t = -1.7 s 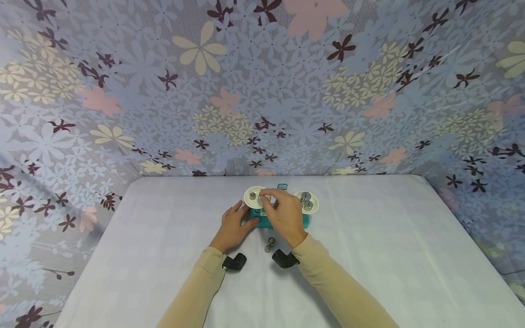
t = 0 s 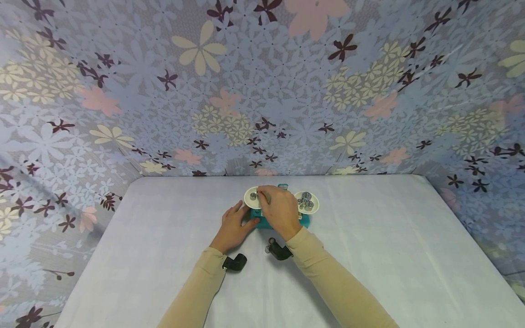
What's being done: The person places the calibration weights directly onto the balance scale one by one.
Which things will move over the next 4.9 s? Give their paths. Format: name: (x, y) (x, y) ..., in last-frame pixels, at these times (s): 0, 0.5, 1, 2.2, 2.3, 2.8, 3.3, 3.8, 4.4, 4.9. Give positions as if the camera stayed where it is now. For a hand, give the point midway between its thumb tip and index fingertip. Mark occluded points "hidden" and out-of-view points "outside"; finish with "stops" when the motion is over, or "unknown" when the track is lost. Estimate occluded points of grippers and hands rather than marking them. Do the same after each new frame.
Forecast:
right hand: (264, 190) (264, 190) (268, 196) (275, 217) (275, 220) (277, 228) (278, 231) (278, 234) (277, 238) (277, 240)

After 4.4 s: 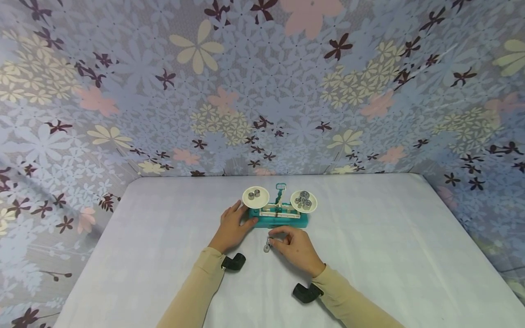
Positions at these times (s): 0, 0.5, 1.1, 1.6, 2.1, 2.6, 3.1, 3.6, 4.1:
small metal calibration weight: (270, 241) (269, 241) (270, 241) (270, 241) (270, 238) (269, 236) (267, 231) (264, 223) (261, 215)
right hand: (276, 237) (275, 239) (275, 239) (276, 238) (276, 235) (276, 233) (273, 227) (271, 220) (267, 214)

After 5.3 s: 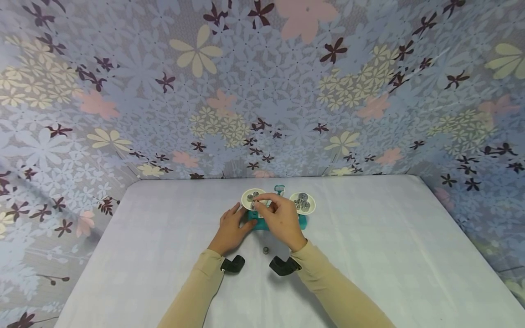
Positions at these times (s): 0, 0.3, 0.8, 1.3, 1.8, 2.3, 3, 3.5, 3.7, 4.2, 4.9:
right hand: (262, 201) (261, 199) (260, 198) (259, 198) (258, 198) (264, 203) (266, 219) (268, 229) (268, 233) (271, 240) (271, 246)

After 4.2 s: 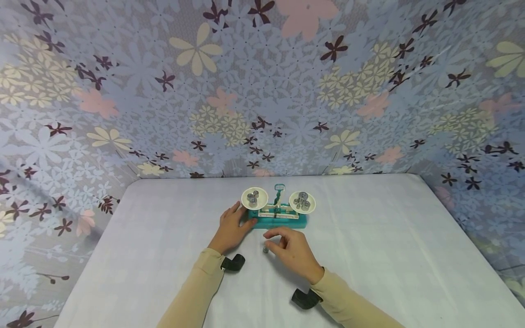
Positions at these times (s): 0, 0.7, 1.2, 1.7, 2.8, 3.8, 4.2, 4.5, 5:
small metal calibration weight: (266, 249) (266, 249) (266, 249) (266, 250) (265, 249) (265, 246) (266, 242) (264, 239) (264, 232)

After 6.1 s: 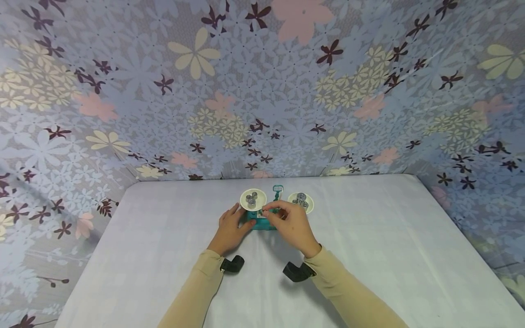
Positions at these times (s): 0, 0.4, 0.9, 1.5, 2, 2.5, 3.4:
small metal calibration weight: (262, 212) (262, 207) (261, 204) (259, 201) (258, 200) (258, 200) hidden
right hand: (270, 210) (269, 205) (268, 201) (265, 198) stops

